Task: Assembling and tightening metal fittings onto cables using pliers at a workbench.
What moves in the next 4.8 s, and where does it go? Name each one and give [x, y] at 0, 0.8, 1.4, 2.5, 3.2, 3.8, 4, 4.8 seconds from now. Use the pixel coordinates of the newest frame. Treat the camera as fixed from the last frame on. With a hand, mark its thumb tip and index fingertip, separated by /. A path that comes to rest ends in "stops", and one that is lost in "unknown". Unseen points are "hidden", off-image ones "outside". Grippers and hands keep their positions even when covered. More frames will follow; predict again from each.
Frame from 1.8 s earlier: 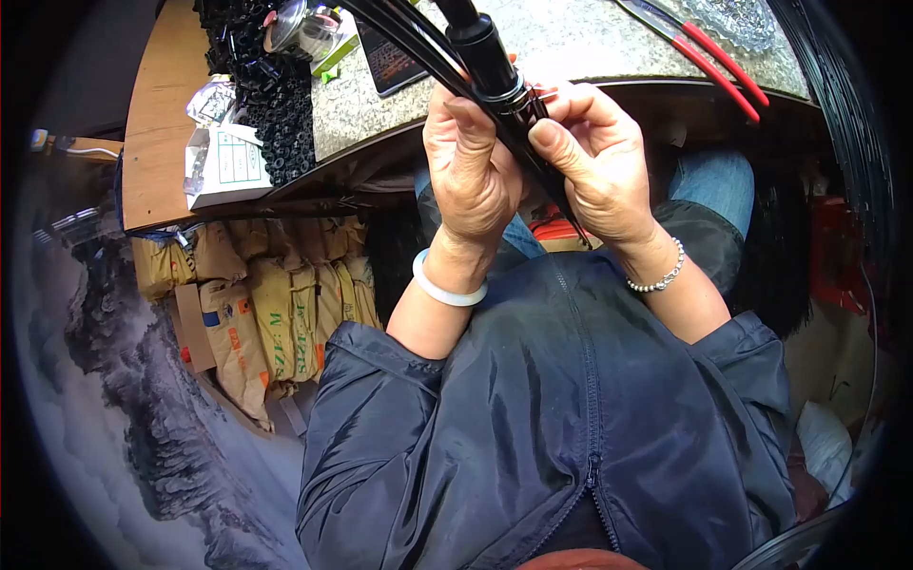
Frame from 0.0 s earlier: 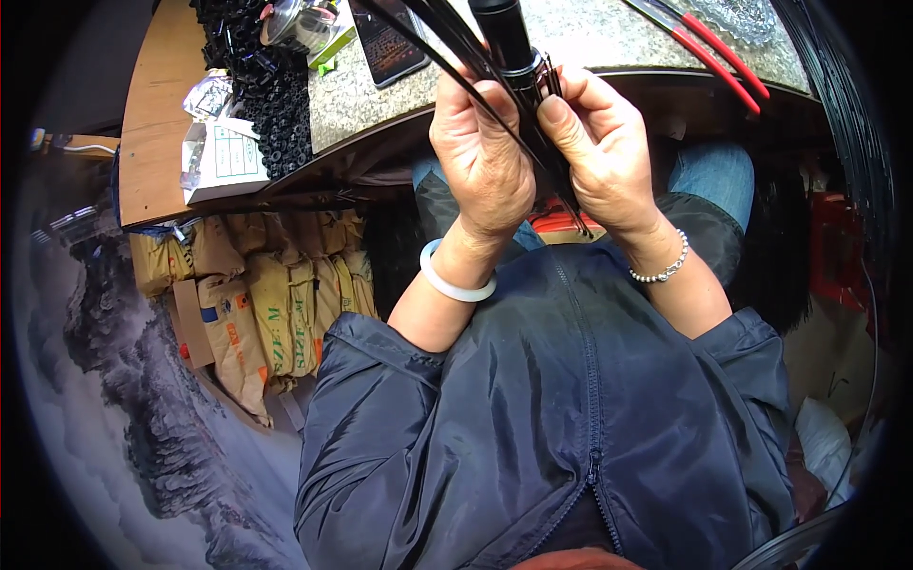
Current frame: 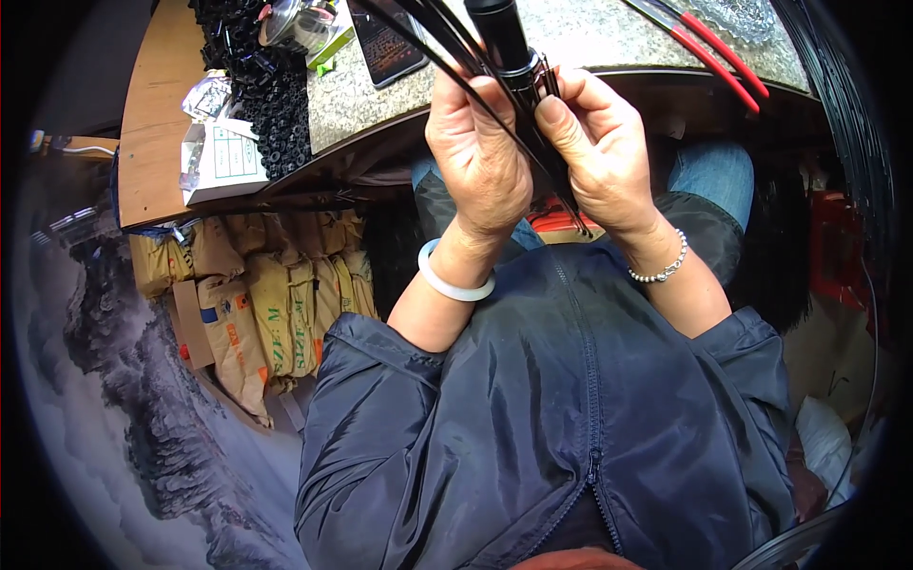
black umbrella frame with ribs and runner: [518, 83] [512, 91] [509, 87] [504, 85] [507, 80] [512, 85] [512, 85] [502, 69]
left hand: [475, 94]/[493, 41] [448, 108]/[489, 46] [439, 99]/[487, 39] [458, 89]/[486, 42] [452, 83]/[497, 39] [444, 95]/[494, 38] [441, 101]/[494, 42] [436, 76]/[489, 29]
right hand: [542, 106]/[528, 90] [545, 122]/[542, 94] [546, 116]/[538, 98] [531, 110]/[516, 89] [533, 106]/[520, 71] [532, 117]/[535, 100] [530, 115]/[537, 101] [518, 108]/[530, 94]

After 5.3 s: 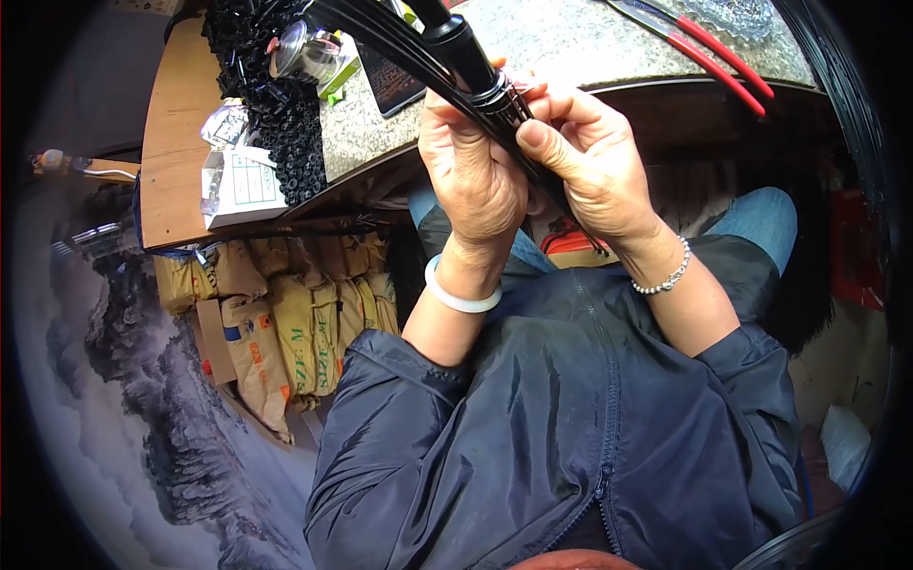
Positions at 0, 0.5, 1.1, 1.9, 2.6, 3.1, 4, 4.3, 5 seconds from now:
black umbrella frame with ribs and runner: [489, 98] [487, 87] [487, 91] [512, 82] [507, 83] stops
left hand: [421, 116]/[476, 58] [410, 104]/[473, 49] [422, 102]/[469, 48] [449, 96]/[490, 42] [445, 106]/[490, 48] [455, 105]/[490, 49] [458, 100]/[487, 49] [457, 87]/[488, 59] [445, 101]/[478, 56]
right hand: [521, 135]/[514, 112] [523, 119]/[515, 102] [515, 120]/[514, 106] [527, 106]/[520, 104] [526, 106]/[518, 103] [527, 109]/[521, 103] [524, 108]/[525, 107] stops

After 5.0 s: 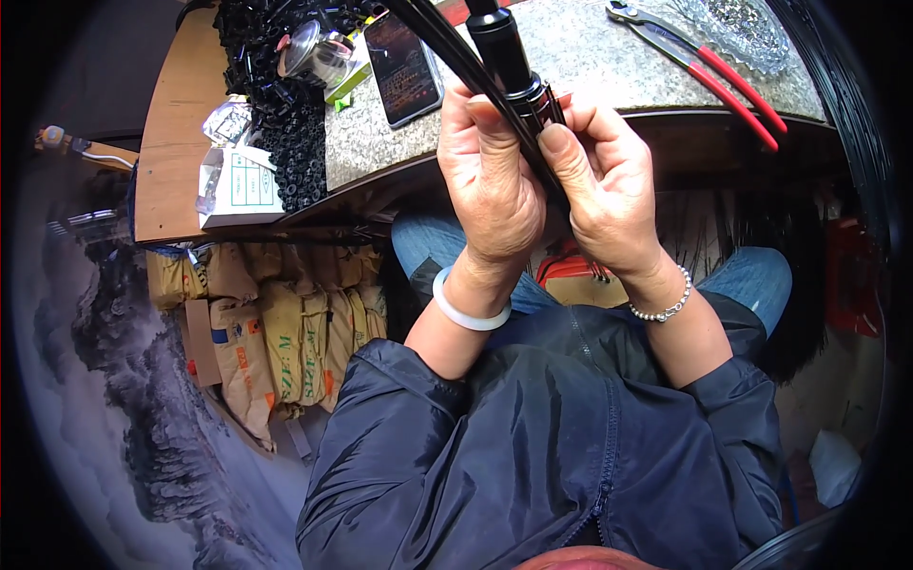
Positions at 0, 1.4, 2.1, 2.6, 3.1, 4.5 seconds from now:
left hand: [465, 113]/[500, 69] [491, 110]/[512, 59] [464, 113]/[515, 68] [473, 111]/[511, 62] [473, 119]/[511, 71] [511, 144]/[519, 71]
right hand: [540, 133]/[539, 125] [546, 125]/[540, 115] [536, 143]/[544, 137] [531, 149]/[541, 139] [531, 146]/[541, 136] [562, 154]/[560, 132]

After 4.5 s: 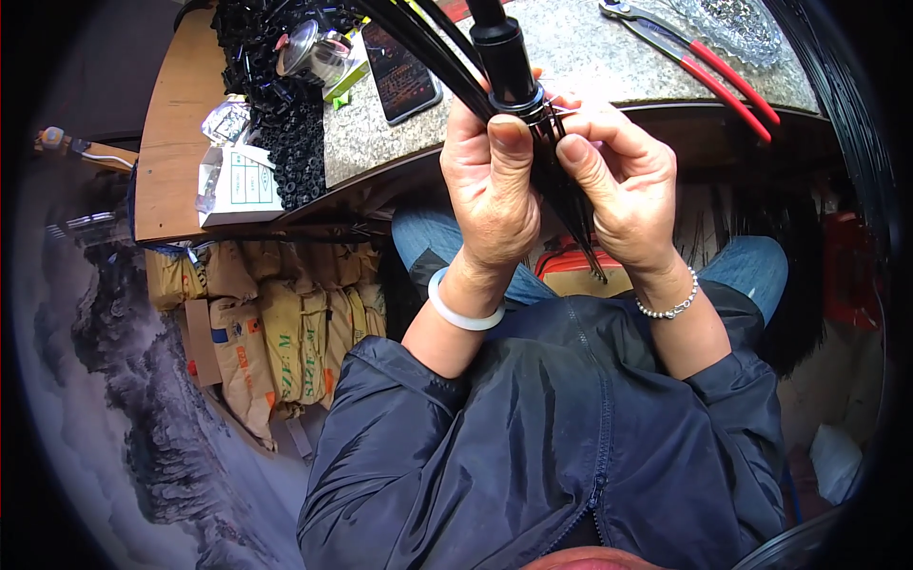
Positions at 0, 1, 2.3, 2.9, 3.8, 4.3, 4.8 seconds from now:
black umbrella frame with ribs and runner: [522, 111] [525, 109] [528, 105] [518, 108] [527, 101] [518, 109] [493, 86]
left hand: [510, 136]/[517, 65] [513, 129]/[522, 65] [501, 128]/[521, 61] [449, 121]/[500, 50] [456, 118]/[511, 52] [445, 131]/[506, 66] [398, 96]/[492, 29]
right hand: [561, 147]/[559, 125] [551, 140]/[546, 126] [550, 134]/[547, 120] [563, 151]/[558, 125] [556, 126]/[528, 95] [555, 124]/[521, 109] [520, 207]/[533, 147]

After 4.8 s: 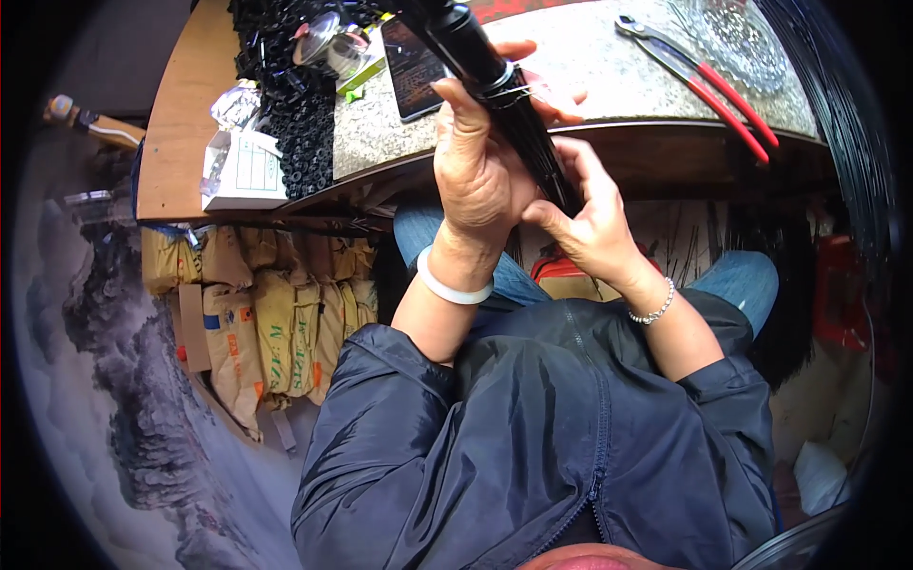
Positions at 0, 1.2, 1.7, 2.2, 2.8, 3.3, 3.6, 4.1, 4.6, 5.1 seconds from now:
black umbrella frame with ribs and runner: [505, 93] [558, 151] [557, 163] [568, 160] [580, 158] [567, 150] [565, 144] [557, 142] [549, 151] [540, 151]
left hand: [420, 95]/[508, 40] [555, 184]/[554, 95] [546, 193]/[547, 106] [558, 181]/[554, 109] [573, 179]/[575, 119] [550, 154]/[558, 102] [553, 155]/[559, 109] [528, 159]/[538, 98] [519, 174]/[540, 110] [507, 176]/[538, 111]
right hand: [523, 207]/[536, 152] [565, 204]/[585, 176] [570, 209]/[577, 188] [571, 203]/[584, 189] [583, 199]/[594, 183] [585, 192]/[574, 171] [584, 185]/[575, 164] [567, 183]/[563, 165] stops

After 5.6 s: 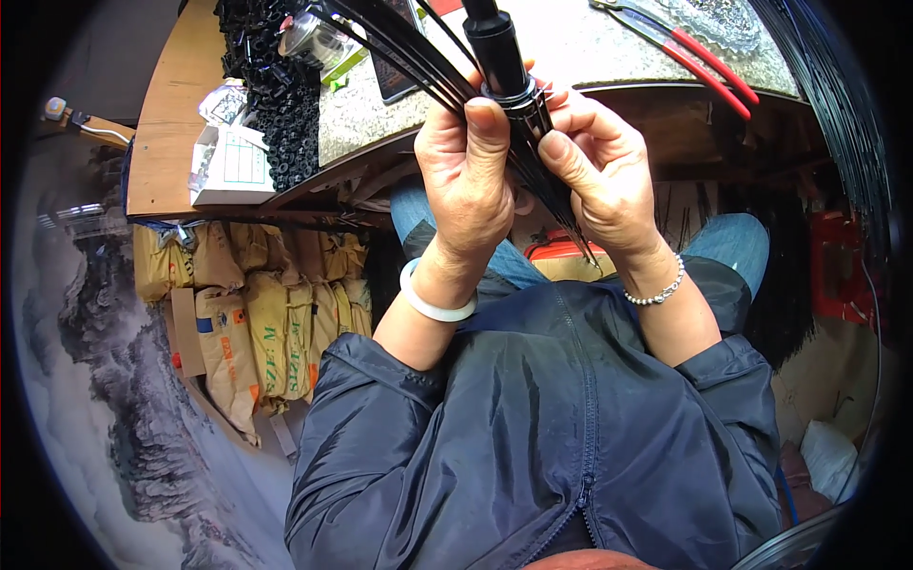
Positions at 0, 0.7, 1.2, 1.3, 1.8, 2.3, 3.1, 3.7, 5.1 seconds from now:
left hand: [481, 112]/[504, 61] [469, 115]/[502, 62] [483, 114]/[501, 59] [487, 114]/[504, 59] [485, 116]/[495, 56] [482, 114]/[500, 56] [485, 121]/[504, 60] [494, 118]/[516, 58] [445, 119]/[499, 59]
right hand: [545, 147]/[540, 126] [549, 138]/[542, 118] [543, 136]/[529, 112] [545, 133]/[530, 108] [543, 140]/[533, 109] [543, 142]/[535, 116] [538, 142]/[534, 122] [539, 130]/[536, 103] [547, 130]/[519, 109]

